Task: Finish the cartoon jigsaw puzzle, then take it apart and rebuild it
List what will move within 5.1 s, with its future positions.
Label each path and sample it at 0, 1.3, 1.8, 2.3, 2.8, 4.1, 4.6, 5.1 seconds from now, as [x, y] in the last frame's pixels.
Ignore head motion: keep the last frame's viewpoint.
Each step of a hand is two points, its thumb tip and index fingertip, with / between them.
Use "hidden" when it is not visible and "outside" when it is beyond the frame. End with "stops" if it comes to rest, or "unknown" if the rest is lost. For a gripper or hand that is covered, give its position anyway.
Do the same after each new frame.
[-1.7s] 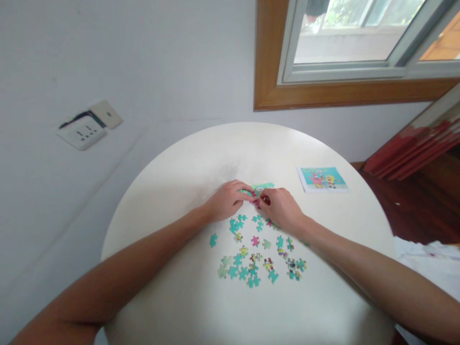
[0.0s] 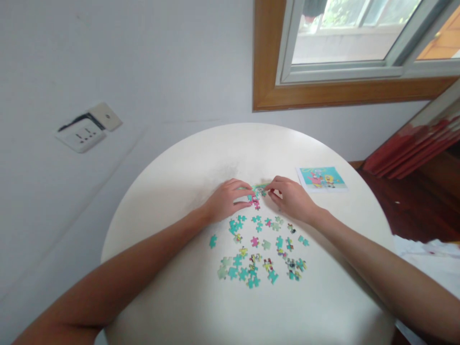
magenta puzzle piece: [254, 241] [255, 243] [259, 204] [252, 203] stops
left hand: [251, 205]/[256, 196] [246, 190]/[250, 187] [256, 209]/[258, 203] [250, 207]/[254, 205] [251, 209]/[255, 209] [240, 201]/[258, 208] [240, 201]/[259, 202] [241, 194]/[253, 194]
right hand: [272, 194]/[264, 193] [259, 245]/[261, 250] [262, 205]/[263, 205] [265, 197]/[264, 201] [267, 208]/[259, 214] [274, 194]/[265, 196] [280, 188]/[271, 189] [281, 189]/[273, 191]

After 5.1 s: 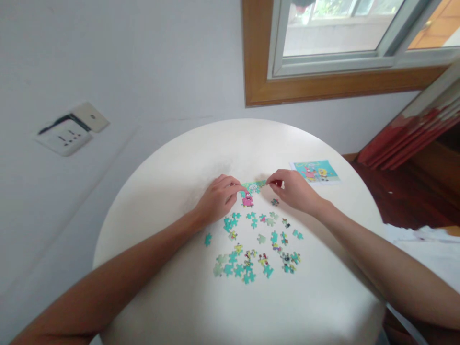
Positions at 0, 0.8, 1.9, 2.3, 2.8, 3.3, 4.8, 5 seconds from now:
teal puzzle piece with dark markings: [275, 202] [274, 200] [257, 191] [255, 197] [255, 200] stops
left hand: [235, 192]/[247, 191] [232, 190]/[243, 189] [240, 203]/[253, 207] [240, 203]/[252, 207] [240, 203]/[253, 208] [240, 203]/[254, 208] [238, 201]/[254, 204] [239, 201]/[255, 203]
right hand: [275, 185]/[266, 187] [282, 199]/[274, 200] [262, 193]/[260, 195] [259, 198]/[256, 198] [259, 200]/[258, 204] [257, 199]/[257, 204] [275, 186]/[264, 189] [276, 185]/[265, 187]

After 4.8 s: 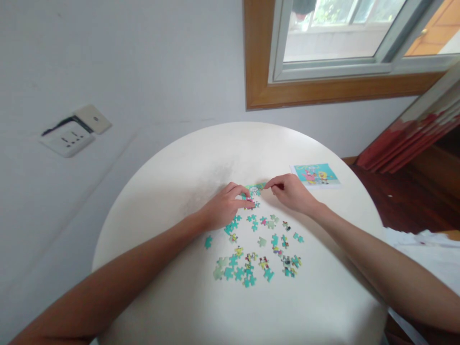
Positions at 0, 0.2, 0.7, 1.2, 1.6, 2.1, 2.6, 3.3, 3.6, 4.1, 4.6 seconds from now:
pale teal puzzle piece: hidden hidden hidden hidden [225, 214] [225, 214] [225, 214] [232, 202] [228, 213] stops
teal and red puzzle piece: hidden hidden hidden hidden hidden [215, 218] [215, 218] [215, 218] [215, 218] [215, 217] [210, 209]
left hand: [239, 204]/[255, 207] [240, 203]/[256, 206] [241, 203]/[256, 207] [242, 200]/[253, 197] [232, 188]/[241, 186] [222, 182]/[227, 180] [222, 216]/[225, 214] [234, 206]/[234, 205] [227, 207]/[229, 208] [213, 222]/[215, 216] [214, 223]/[208, 220]

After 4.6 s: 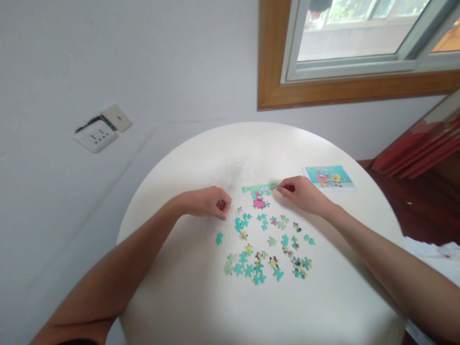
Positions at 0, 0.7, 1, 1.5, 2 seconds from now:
teal and red puzzle piece: [223, 205] [237, 199] [244, 197] [259, 198] [263, 197]
left hand: [226, 219]/[220, 216] [229, 210]/[227, 207] [248, 199]/[248, 203] [259, 206]/[262, 199] [257, 202]/[261, 195]
right hand: [281, 190]/[280, 197] [281, 191]/[280, 197] [268, 200]/[268, 205] [264, 206]/[265, 205] [267, 197]/[264, 198]

